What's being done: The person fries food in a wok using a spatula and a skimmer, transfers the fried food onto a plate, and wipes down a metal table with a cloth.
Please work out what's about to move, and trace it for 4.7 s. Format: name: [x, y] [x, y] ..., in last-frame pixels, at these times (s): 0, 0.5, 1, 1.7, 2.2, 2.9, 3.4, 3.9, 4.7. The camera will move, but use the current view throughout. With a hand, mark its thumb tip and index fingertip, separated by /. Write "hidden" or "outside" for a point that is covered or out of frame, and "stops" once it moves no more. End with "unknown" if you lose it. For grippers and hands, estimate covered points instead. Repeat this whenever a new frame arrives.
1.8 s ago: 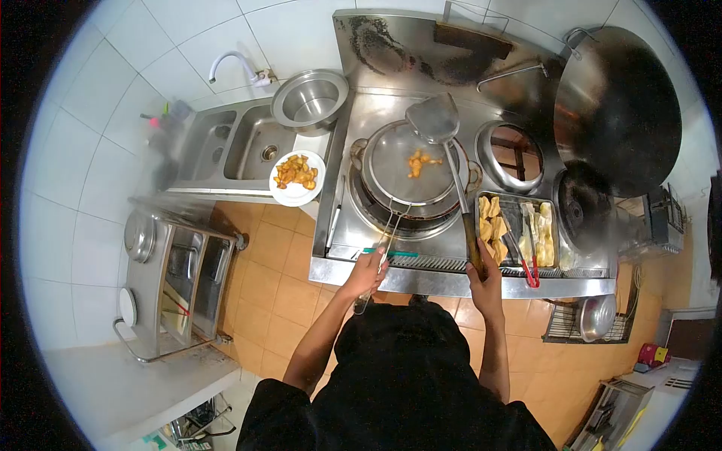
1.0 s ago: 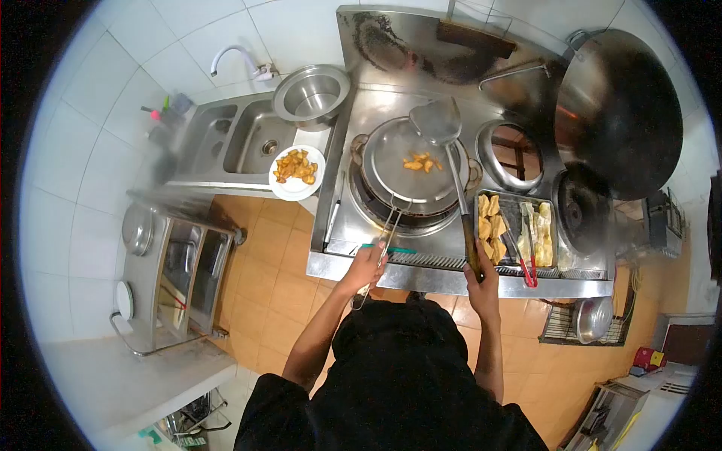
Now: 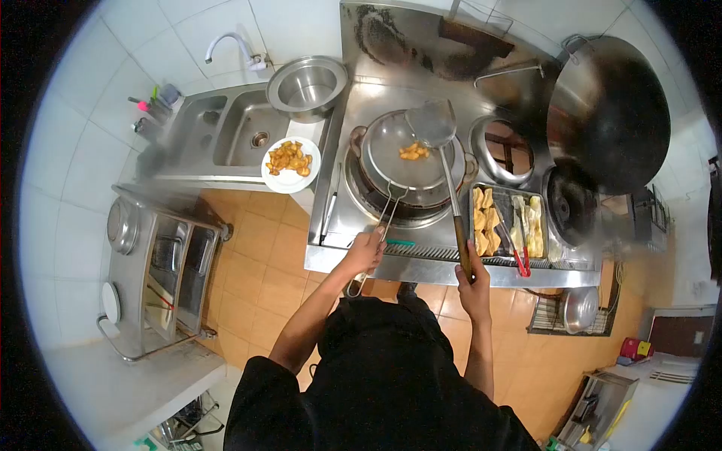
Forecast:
wire mesh skimmer: [410, 156] [403, 161] [411, 161] [405, 158] [397, 153] [393, 151] [406, 154] [406, 157] [411, 153]
small batch of golden fried food pieces: [414, 151] [409, 158] [417, 156] [406, 152] [403, 152] [398, 148] [407, 150] [414, 154] [417, 147]
left hand: [380, 228]/[378, 251] [374, 227]/[371, 249] [378, 226]/[374, 247] [371, 225]/[366, 246] [368, 222]/[364, 244] [368, 221]/[365, 244] [372, 219]/[366, 241] [376, 228]/[371, 250] [381, 220]/[379, 243]
right hand: [457, 267]/[467, 243] [442, 279]/[455, 257] [449, 272]/[461, 250] [447, 266]/[459, 240] [448, 270]/[460, 249] [445, 271]/[458, 249] [447, 267]/[458, 246] [457, 260]/[465, 238] [466, 247]/[474, 226]

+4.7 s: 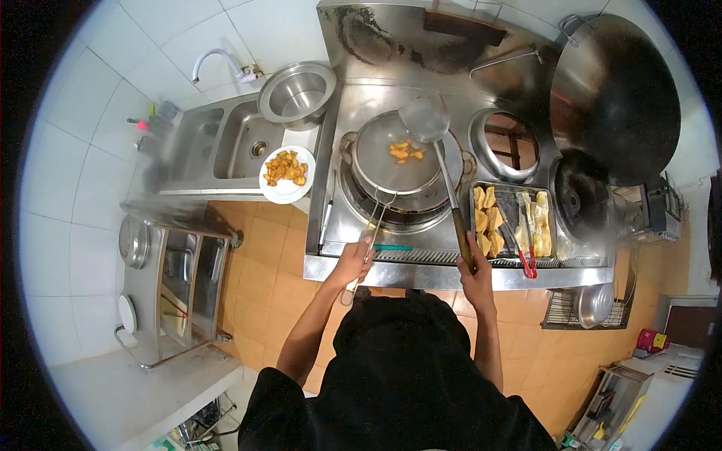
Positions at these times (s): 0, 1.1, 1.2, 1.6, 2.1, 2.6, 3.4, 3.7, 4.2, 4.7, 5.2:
metal spatula with wooden handle: [448, 178] [445, 178] [443, 177] [440, 177] [444, 178] [440, 179] [444, 179] [451, 173] [454, 176] [463, 179] [467, 178]
left hand: [370, 230]/[369, 254] [365, 239]/[363, 262] [364, 236]/[364, 259] [367, 238]/[365, 260] [368, 240]/[367, 263] [365, 239]/[364, 262] [371, 242]/[371, 264] [377, 244]/[376, 267] [386, 246]/[387, 268] [393, 249]/[395, 270] [398, 247]/[403, 268]
right hand: [460, 256]/[469, 232] [457, 256]/[467, 230] [456, 257]/[465, 232] [454, 255]/[464, 229] [456, 257]/[465, 233] [453, 256]/[463, 230] [460, 258]/[467, 232] [468, 251]/[474, 225] [481, 249]/[484, 223] [492, 249]/[494, 225] [491, 249]/[494, 225]

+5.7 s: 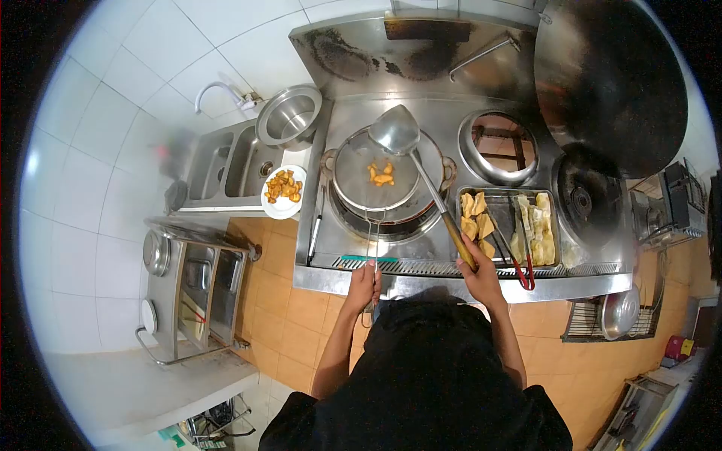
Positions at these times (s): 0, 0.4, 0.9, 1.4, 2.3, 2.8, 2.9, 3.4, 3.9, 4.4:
metal spatula with wooden handle: [429, 185] [432, 177] [427, 172] [435, 171] [434, 166] [431, 173] stops

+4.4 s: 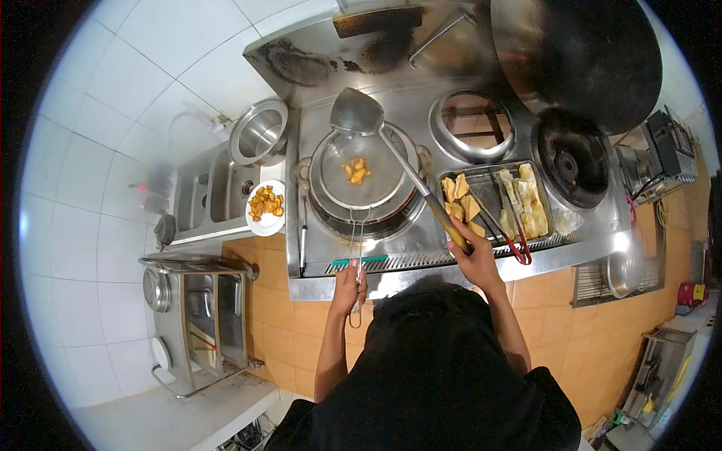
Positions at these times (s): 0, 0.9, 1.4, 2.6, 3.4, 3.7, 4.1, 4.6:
wire mesh skimmer: [362, 173] [353, 170] [347, 168] [357, 166] [361, 169] [360, 170] [348, 167] [354, 168]

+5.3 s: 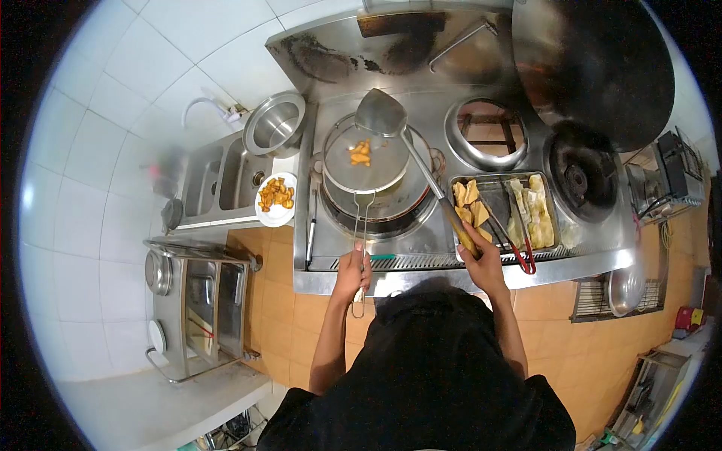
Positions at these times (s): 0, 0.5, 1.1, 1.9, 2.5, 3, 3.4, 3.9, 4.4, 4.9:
wire mesh skimmer: [365, 157] [366, 161] [369, 160] [368, 167] [363, 167] stops
metal spatula with wooden handle: [424, 168] [422, 169] [419, 172] [417, 172] [415, 171] [398, 181] [403, 182] [404, 176] [408, 179] [402, 185]
small batch of golden fried food pieces: [360, 153] [361, 157] [366, 158] [367, 163] [364, 164] [361, 164] [362, 168] [351, 163] [363, 164] [362, 163]
right hand: [461, 245]/[464, 219] [460, 247]/[462, 221] [457, 247]/[460, 223] [457, 247]/[460, 221] [453, 251]/[457, 224] [423, 266]/[431, 242] [422, 268]/[431, 243] [427, 261]/[435, 236] [432, 263]/[440, 240] [433, 267]/[436, 241]

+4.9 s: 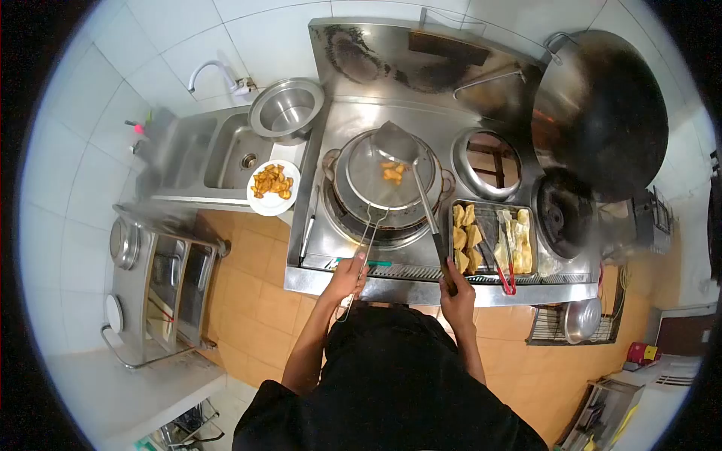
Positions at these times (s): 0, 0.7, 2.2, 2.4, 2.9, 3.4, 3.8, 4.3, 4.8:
metal spatula with wooden handle: [425, 201] [440, 215] [436, 214] [433, 218] [431, 219] [456, 201] [462, 193] [446, 198] [440, 201]
right hand: [442, 279]/[449, 257] [464, 293]/[465, 273] [466, 289]/[466, 270] [466, 289]/[464, 271] [467, 288]/[463, 270] [468, 285]/[474, 266] [466, 280]/[476, 262] [456, 281]/[464, 262] [443, 286]/[453, 266]

